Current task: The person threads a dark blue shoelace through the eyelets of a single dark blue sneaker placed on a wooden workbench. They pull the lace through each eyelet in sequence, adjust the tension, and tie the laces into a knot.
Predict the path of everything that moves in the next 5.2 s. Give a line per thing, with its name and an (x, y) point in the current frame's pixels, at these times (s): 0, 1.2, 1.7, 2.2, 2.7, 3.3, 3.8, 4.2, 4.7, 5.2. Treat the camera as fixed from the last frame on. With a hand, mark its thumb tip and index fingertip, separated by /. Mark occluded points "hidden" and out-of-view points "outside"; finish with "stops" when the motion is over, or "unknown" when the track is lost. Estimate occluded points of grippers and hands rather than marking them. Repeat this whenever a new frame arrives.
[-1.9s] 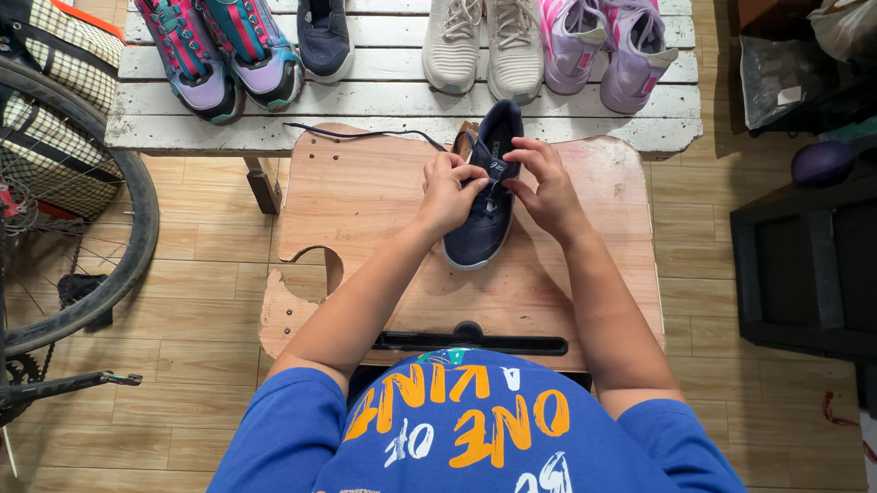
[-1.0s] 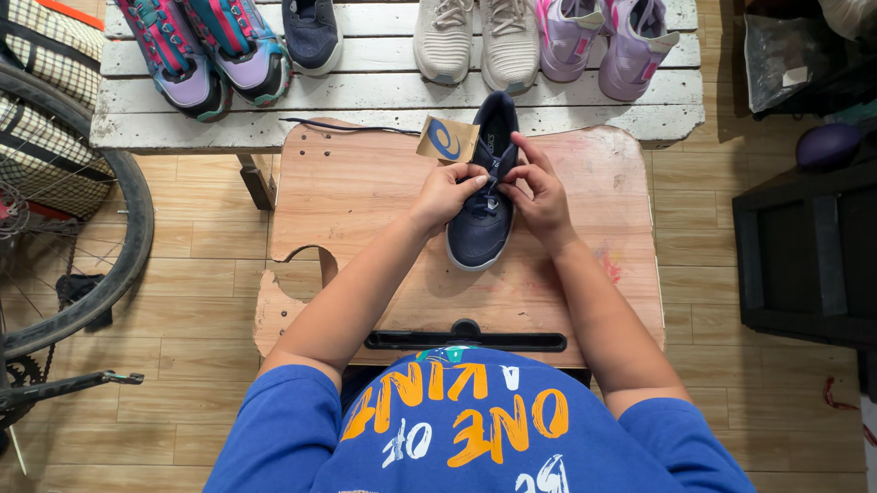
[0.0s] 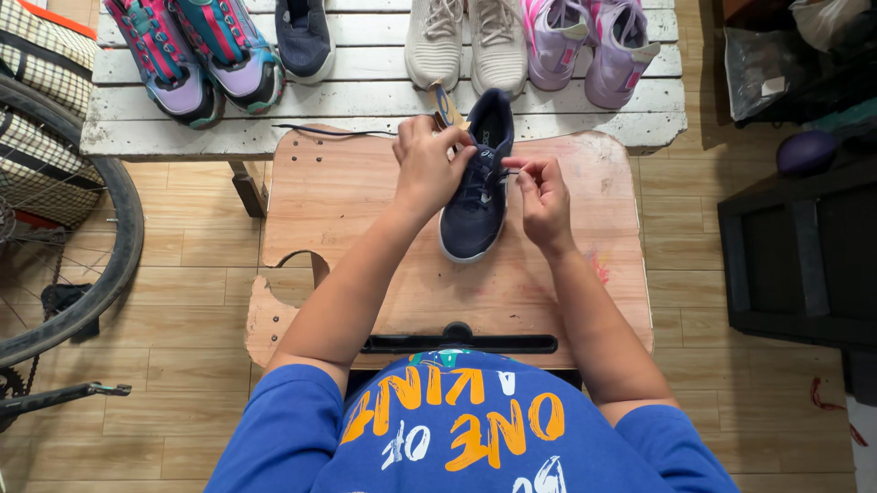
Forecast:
dark blue sneaker: (480, 185) (481, 192) (474, 197) (483, 198) (491, 195) (482, 199) (491, 199) (484, 204) stops
dark blue shoelace: (491, 175) (484, 194) (520, 174) (495, 199) (509, 184) (509, 183) (523, 183) (520, 192) (532, 179) (491, 134)
left hand: (472, 154)/(466, 147) (476, 154)/(471, 161) (462, 170)/(465, 154) (470, 163)/(479, 161) (493, 170)/(491, 160) (486, 177)/(484, 166) (494, 177)/(484, 175) (499, 175)/(497, 174) (525, 193)/(532, 170) (465, 137)/(463, 147)
right hand: (522, 172)/(523, 173) (489, 193)/(504, 194) (649, 138)/(626, 146) (508, 197)/(518, 207) (524, 177)/(513, 147) (525, 164)/(511, 153) (557, 163)/(532, 154) (550, 170)/(524, 163) (583, 158)/(561, 172) (751, 107)/(695, 103)

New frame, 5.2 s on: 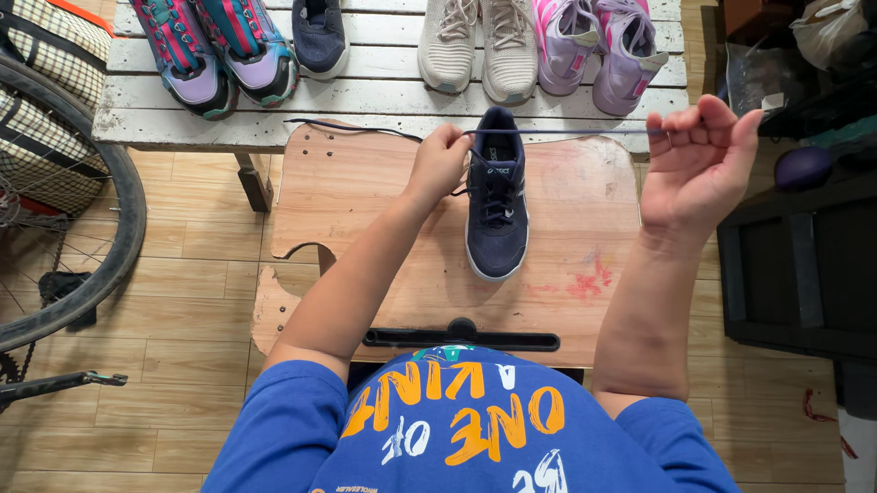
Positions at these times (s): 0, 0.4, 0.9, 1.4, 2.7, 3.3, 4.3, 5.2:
dark blue sneaker: (496, 196) (496, 196) (496, 196) (496, 196) (491, 202) (490, 202) (475, 198) (480, 205)
dark blue shoelace: (500, 133) (526, 194) (527, 205) (513, 203) (492, 193) (490, 189) (485, 193) (483, 195)
left hand: (473, 136)/(470, 146) (498, 158)/(507, 140) (547, 167)/(552, 162) (495, 166)/(492, 163) (478, 189)/(477, 178) (477, 182)/(477, 176) (469, 176)/(465, 169) (472, 190)/(466, 184)
right hand: (757, 113)/(703, 108) (575, 149)/(569, 124) (543, 167)/(541, 148) (531, 164)/(526, 153) (498, 182)/(496, 178) (489, 183)/(489, 176) (511, 173)/(498, 163) (504, 176)/(501, 180)

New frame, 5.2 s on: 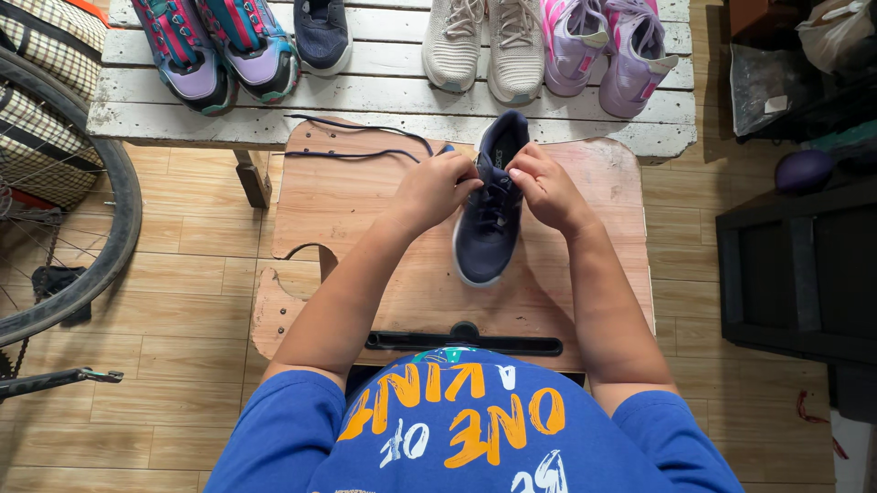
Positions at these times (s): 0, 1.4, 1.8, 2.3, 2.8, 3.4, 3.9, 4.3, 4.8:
left hand: (479, 186)/(473, 180) (468, 169)/(460, 169) (465, 168)/(464, 161) (484, 192)/(481, 182) (467, 187)/(461, 188) (467, 177)/(463, 171) (483, 178)/(498, 167) (482, 178)/(489, 166) (486, 188)/(479, 175)
right hand: (513, 173)/(509, 177) (500, 200)/(503, 194) (501, 197)/(510, 185) (516, 188)/(529, 180) (505, 198)/(513, 193) (520, 179)/(506, 160) (536, 166)/(527, 164) (519, 180)/(520, 178) (524, 188)/(515, 189)

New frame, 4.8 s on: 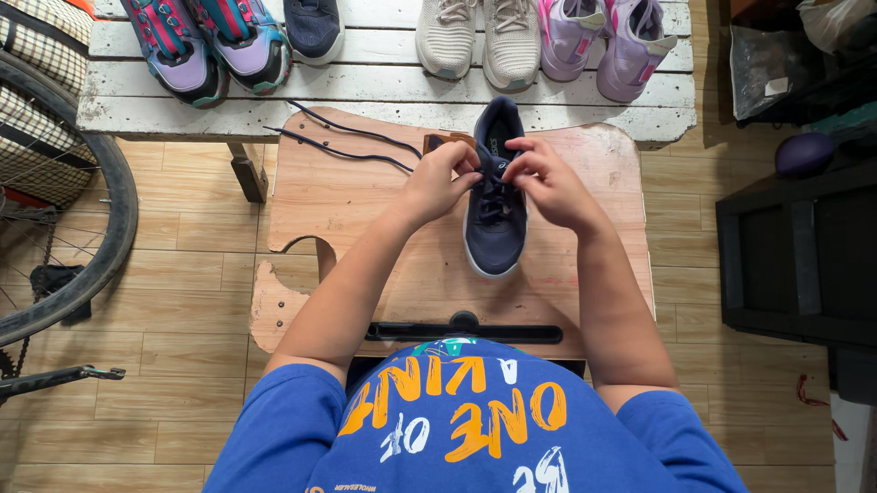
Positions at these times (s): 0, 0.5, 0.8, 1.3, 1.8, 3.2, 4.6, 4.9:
dark blue shoelace: (491, 189) (484, 185) (475, 171) (463, 155) (472, 172) (504, 196) (500, 189) (484, 182)
left hand: (481, 179)/(474, 166) (481, 181)/(469, 186) (468, 140)/(479, 153) (332, 95)/(346, 117) (465, 122)/(482, 111) (508, 174)/(509, 173) (480, 126)/(484, 153) (475, 117)/(481, 152)
right hand: (519, 178)/(511, 179) (521, 171)/(514, 165) (490, 179)/(489, 165) (536, 166)/(523, 165) (509, 166)/(511, 160) (521, 184)/(519, 178) (534, 167)/(540, 177) (505, 180)/(510, 185)

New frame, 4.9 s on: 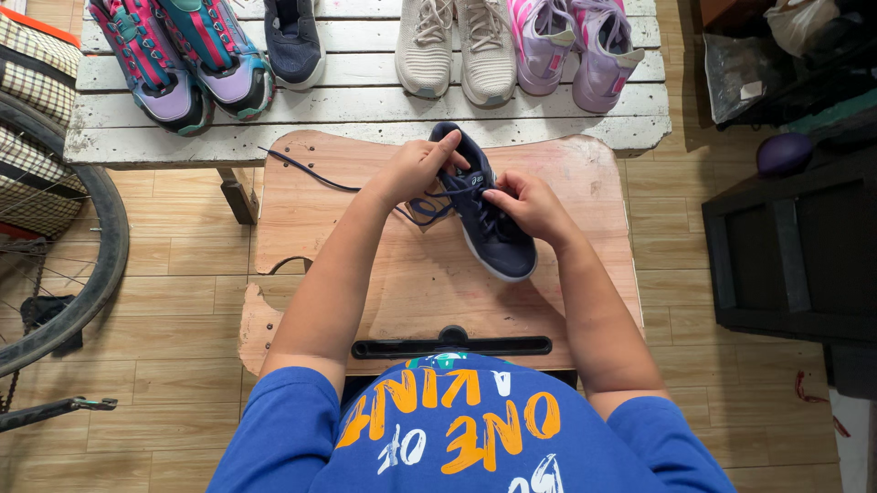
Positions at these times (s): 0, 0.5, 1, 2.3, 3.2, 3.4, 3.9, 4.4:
dark blue sneaker: (484, 205) (467, 215) stops
dark blue shoelace: (469, 197) (497, 191) (485, 197) (493, 207) (471, 208) (484, 201) (513, 202) (517, 188)
left hand: (455, 135)/(465, 168) (453, 146)/(457, 176) (465, 206)/(465, 194) (474, 196)/(462, 195) (444, 187)/(441, 178) (441, 193)/(440, 183) (495, 190)/(503, 181) (456, 233)/(455, 232)
right hand: (489, 194)/(495, 198) (609, 148)/(607, 156) (492, 203)/(491, 186) (502, 188)/(489, 199) (482, 200)/(475, 184) (498, 193)/(502, 176) (520, 192)/(512, 180) (658, 98)/(646, 90)

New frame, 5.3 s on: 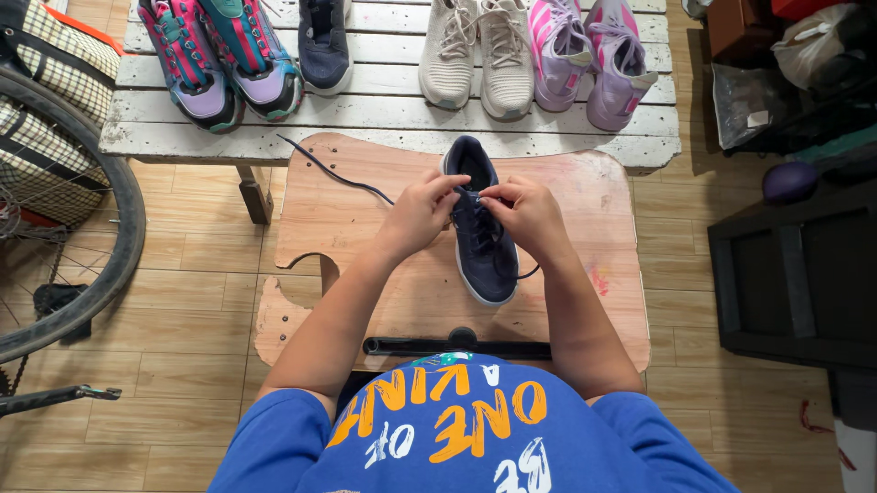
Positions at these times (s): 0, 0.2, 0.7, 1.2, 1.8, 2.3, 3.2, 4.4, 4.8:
dark blue sneaker: (481, 226) (480, 225) (479, 224) (479, 223) (477, 220) (480, 210) (480, 205) (479, 215) (477, 214)
dark blue shoelace: (480, 212) (478, 211) (477, 209) (476, 205) (474, 203) (439, 171) (444, 165) (478, 206) (466, 198)
left hand: (456, 197)/(467, 182) (461, 205)/(456, 195) (462, 207)/(458, 195) (461, 205)/(462, 193) (462, 196)/(458, 192) (321, 133)/(325, 135) (392, 133)/(386, 137) (472, 182)/(457, 188) (449, 167)/(448, 179)
right hand: (482, 200)/(482, 193) (479, 203)/(479, 196) (480, 206)/(473, 199) (478, 201)/(472, 196) (485, 199)/(472, 195) (518, 188)/(503, 186) (516, 184)/(498, 185) (497, 195)/(501, 201) (481, 194)/(483, 196)

